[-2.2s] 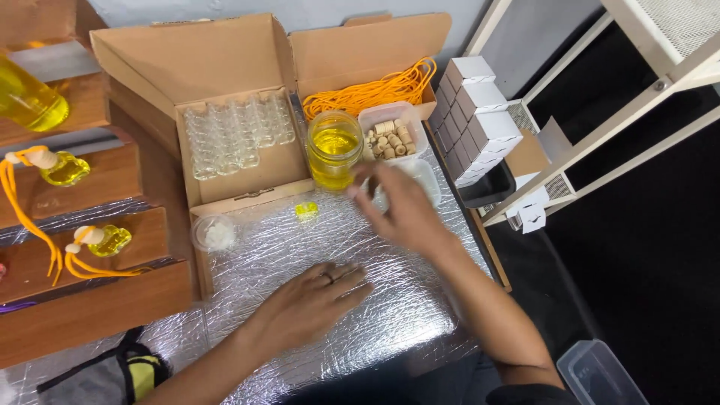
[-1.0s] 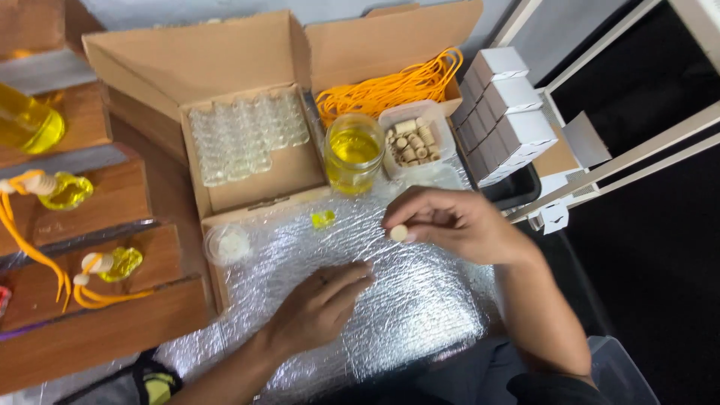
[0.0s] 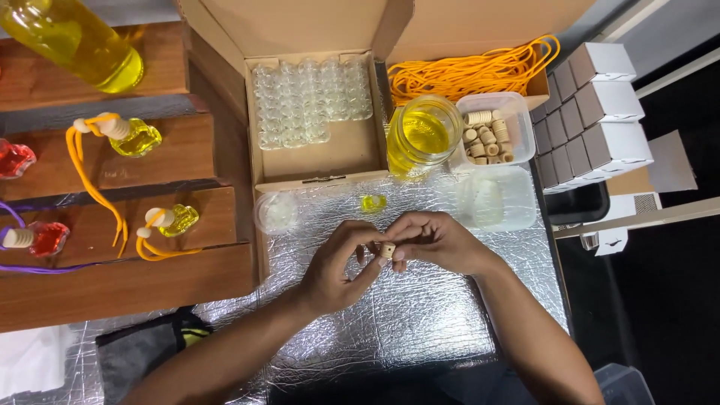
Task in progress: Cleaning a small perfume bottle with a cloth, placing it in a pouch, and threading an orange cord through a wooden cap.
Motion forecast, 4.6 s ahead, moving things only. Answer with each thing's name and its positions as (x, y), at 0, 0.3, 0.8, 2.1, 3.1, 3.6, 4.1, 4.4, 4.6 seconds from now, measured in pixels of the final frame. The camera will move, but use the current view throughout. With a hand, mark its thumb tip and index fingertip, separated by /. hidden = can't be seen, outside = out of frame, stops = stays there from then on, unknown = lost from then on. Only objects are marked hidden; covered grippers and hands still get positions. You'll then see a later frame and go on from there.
small wooden cap: (387, 250) (390, 252) (388, 252) (384, 236) (381, 237) (391, 247) (393, 253) (390, 257) (391, 260)
left hand: (380, 260)/(386, 244) (381, 260)/(390, 244) (379, 255)/(388, 242) (372, 237)/(382, 236) (373, 238)/(384, 231) (386, 256)/(394, 241) (390, 264)/(397, 248) stops
right hand: (395, 259)/(383, 244) (399, 255)/(388, 247) (395, 251)/(386, 255) (393, 236)/(392, 228) (388, 246)/(384, 232) (450, 252)/(439, 241) (528, 80)/(524, 84) (428, 73)/(429, 75) (419, 76)/(416, 68)

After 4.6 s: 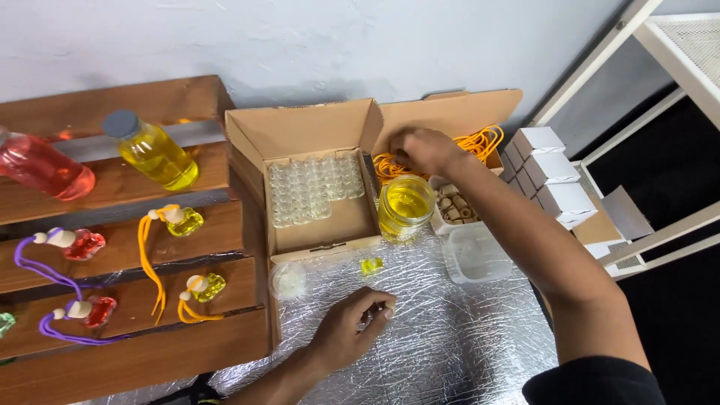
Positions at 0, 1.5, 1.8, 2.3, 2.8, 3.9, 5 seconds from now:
small wooden cap: (388, 311) (381, 294) (371, 288) (370, 285) (378, 287) (383, 295) (380, 285)
orange cord: hidden (396, 295) (403, 316) (399, 313) (399, 314) (402, 322) (398, 316)
left hand: (389, 313)/(394, 302) (373, 300)/(385, 289) (363, 292)/(375, 280) (362, 287)/(375, 279) (371, 296)/(375, 281) (375, 300)/(379, 286) (370, 291)/(371, 283)
right hand: (397, 161)/(394, 155) (408, 321)/(393, 312) (387, 295)/(380, 281) (387, 289)/(383, 283) (387, 287)/(385, 285) (387, 295)/(378, 285) (391, 290)/(389, 270)

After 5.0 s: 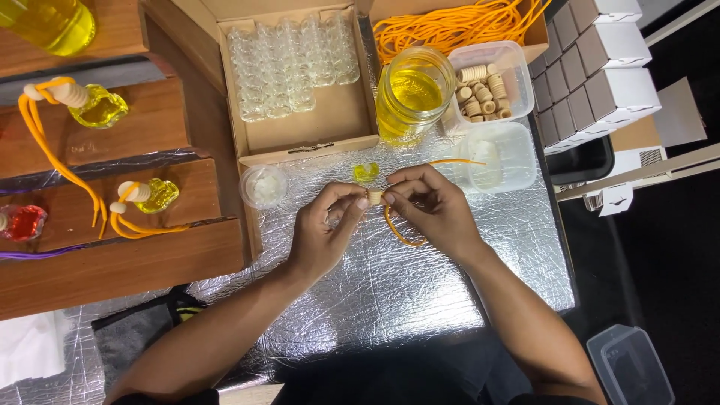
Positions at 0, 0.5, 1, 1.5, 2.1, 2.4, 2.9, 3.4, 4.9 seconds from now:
orange cord: (396, 232) (396, 212) (393, 220) (394, 214) (398, 204) (403, 196) (401, 200) (401, 194) (401, 202)
left hand: (363, 204)/(365, 194) (357, 203)/(360, 203) (345, 206)/(350, 205) (359, 210)/(364, 202) (359, 214)/(371, 196) (361, 225)/(375, 195) (360, 205)/(370, 196) (365, 212)/(371, 195) (366, 209)/(371, 193)
right hand: (389, 202)/(388, 179) (375, 220)/(369, 196) (379, 215)/(376, 197) (380, 214)/(376, 196) (385, 210)/(384, 193) stops

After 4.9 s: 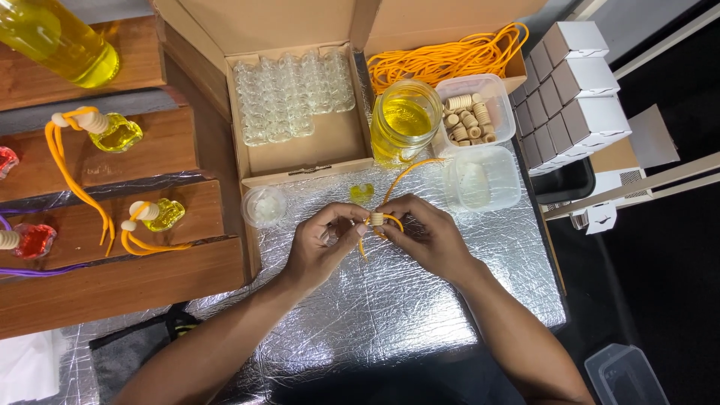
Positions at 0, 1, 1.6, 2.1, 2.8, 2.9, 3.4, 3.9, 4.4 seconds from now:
small wooden cap: (377, 218) (391, 210) (386, 210) (375, 226) (395, 196) (394, 196) (382, 212) (374, 224) (379, 217)
orange cord: (395, 220) (403, 212) (399, 211) (364, 231) (395, 236) (395, 236) (393, 254) stops
left hand: (363, 227)/(367, 212) (363, 247)/(377, 210) (363, 244)/(376, 206) (357, 232)/(373, 227) (367, 330)/(374, 311) (358, 332)/(376, 318) (352, 242)/(359, 234) (362, 235)/(366, 220) (361, 230)/(371, 213)
right hand: (381, 230)/(378, 212) (392, 220)/(394, 200) (387, 220)/(387, 200) (375, 235)/(377, 214) (395, 210)/(400, 190) (394, 211)/(398, 191) (379, 222)/(379, 197) (377, 232)/(372, 210) (381, 225)/(377, 205)

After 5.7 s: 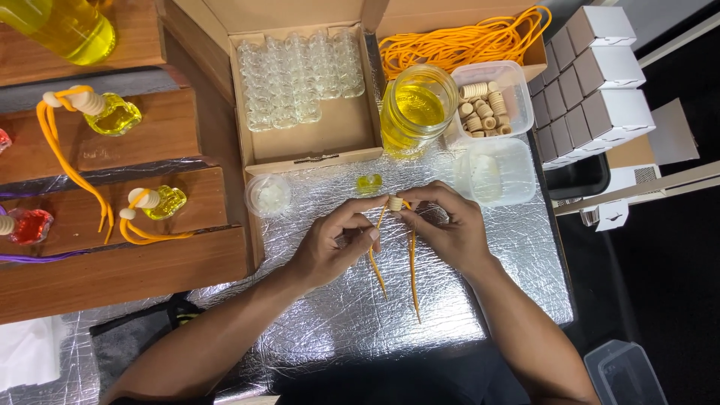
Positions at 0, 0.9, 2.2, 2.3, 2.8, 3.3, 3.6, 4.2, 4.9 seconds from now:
small wooden cap: (395, 204) (380, 226) (400, 194) (406, 188) (404, 193) (398, 200) (382, 211) (385, 209) (386, 221)
orange cord: (409, 239) (398, 242) (385, 238) (394, 236) (401, 247) (402, 252) (397, 252) (400, 248) (395, 255)
left hand: (372, 233)/(384, 202) (358, 219)/(379, 191) (387, 241)/(404, 253) (393, 251)/(402, 269) (403, 300)/(395, 300) (380, 234)/(388, 220) (371, 217)/(376, 205) (372, 220)/(380, 205) (375, 230)/(395, 210)
right hand: (395, 213)/(397, 191) (380, 229)/(379, 212) (399, 202)/(396, 187) (407, 195)/(403, 178) (407, 193)/(404, 179) (401, 202)/(398, 186) (382, 215)/(378, 200) (385, 213)/(384, 197) (386, 222)/(383, 207)

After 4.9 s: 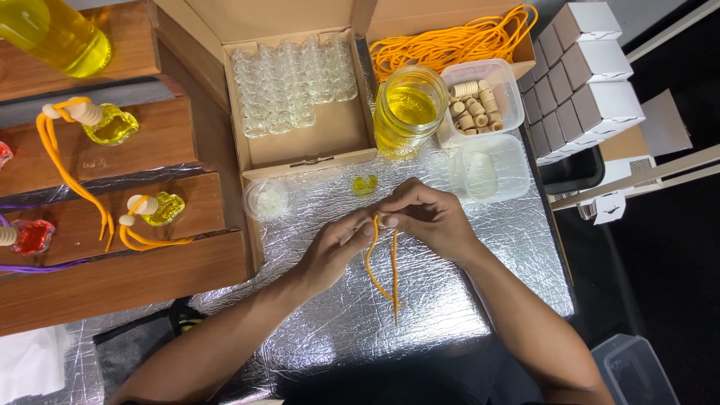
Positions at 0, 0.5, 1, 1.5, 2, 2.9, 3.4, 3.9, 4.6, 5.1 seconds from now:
small wooden cap: (382, 219) (384, 216) (392, 194) (391, 189) (391, 187) (377, 210) (379, 208) (383, 222) (395, 195) (392, 203)
orange cord: (393, 252) (380, 248) (384, 242) (395, 251) (395, 251) (395, 251) (395, 249) (395, 257) (396, 244) (409, 236)
left hand: (372, 228)/(392, 208) (384, 243)/(397, 230) (387, 251)/(396, 260) (400, 301)/(402, 309) (404, 309)/(402, 313) (367, 218)/(371, 204) (366, 221)/(372, 204) (368, 232)/(394, 226) (398, 288)/(403, 286) (375, 248)/(377, 270)
right hand: (383, 220)/(380, 205) (386, 221)/(383, 205) (394, 196)/(393, 183) (393, 188)/(393, 176) (393, 187)/(392, 175) (378, 214)/(378, 205) (381, 210)/(381, 202) (385, 220)/(384, 208) (397, 197)/(396, 186) (393, 205)/(394, 198)

